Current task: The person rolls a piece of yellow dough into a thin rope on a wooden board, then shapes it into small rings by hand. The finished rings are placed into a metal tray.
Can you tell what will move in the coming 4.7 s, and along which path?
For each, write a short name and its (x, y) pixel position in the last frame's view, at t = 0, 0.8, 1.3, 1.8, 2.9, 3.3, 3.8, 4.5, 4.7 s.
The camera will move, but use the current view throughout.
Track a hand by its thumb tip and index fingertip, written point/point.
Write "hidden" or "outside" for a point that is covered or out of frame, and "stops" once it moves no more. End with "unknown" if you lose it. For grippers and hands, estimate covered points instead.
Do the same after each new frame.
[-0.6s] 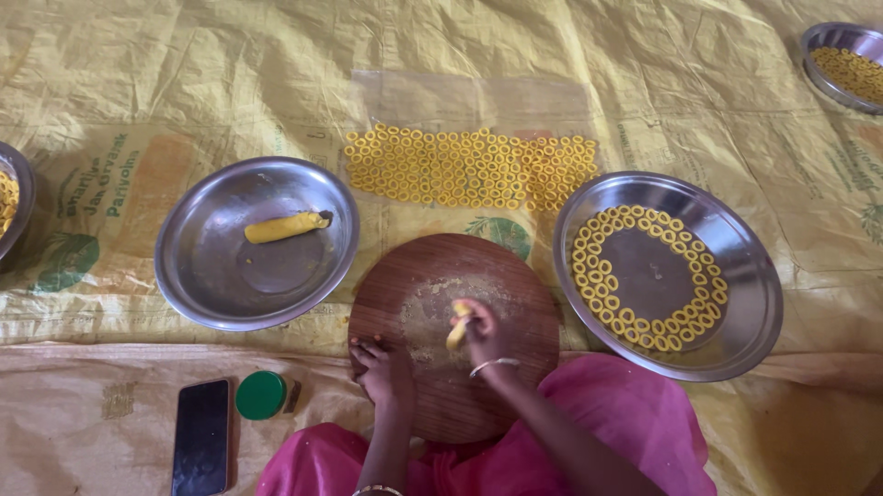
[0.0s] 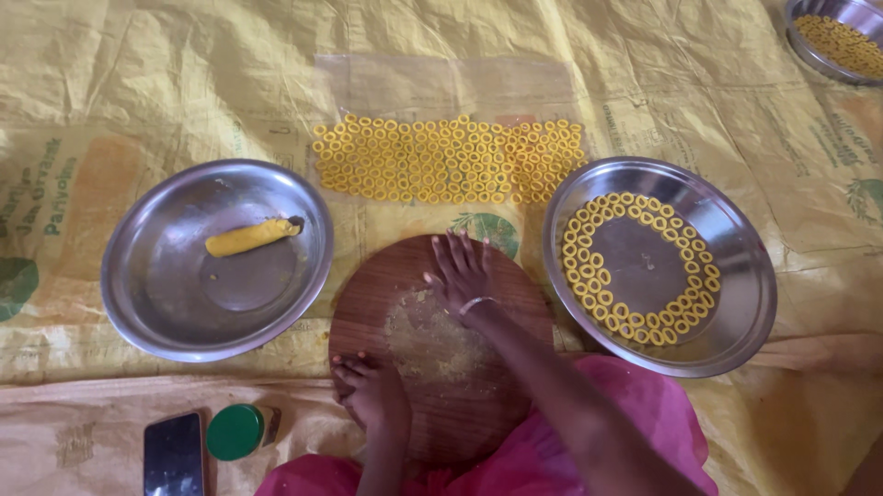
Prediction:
small piece of yellow dough: hidden hidden (432, 367) (479, 332) (476, 295) (466, 319) (453, 350) (438, 351) (433, 352)
left hand: (381, 377)/(357, 351) (371, 378)/(355, 355) (379, 368)/(359, 340) (385, 365)/(363, 343) (386, 360)/(366, 338) (388, 353)/(363, 331) (391, 370)/(368, 345) (391, 367)/(367, 343) (388, 375)/(365, 344)
right hand: (427, 277)/(438, 239) (399, 295)/(404, 252) (433, 373)/(423, 354) (471, 333)/(476, 295) (411, 300)/(415, 259) (452, 364)/(439, 342) (445, 352)/(443, 314) (442, 404)/(436, 357) (397, 311)/(397, 269)

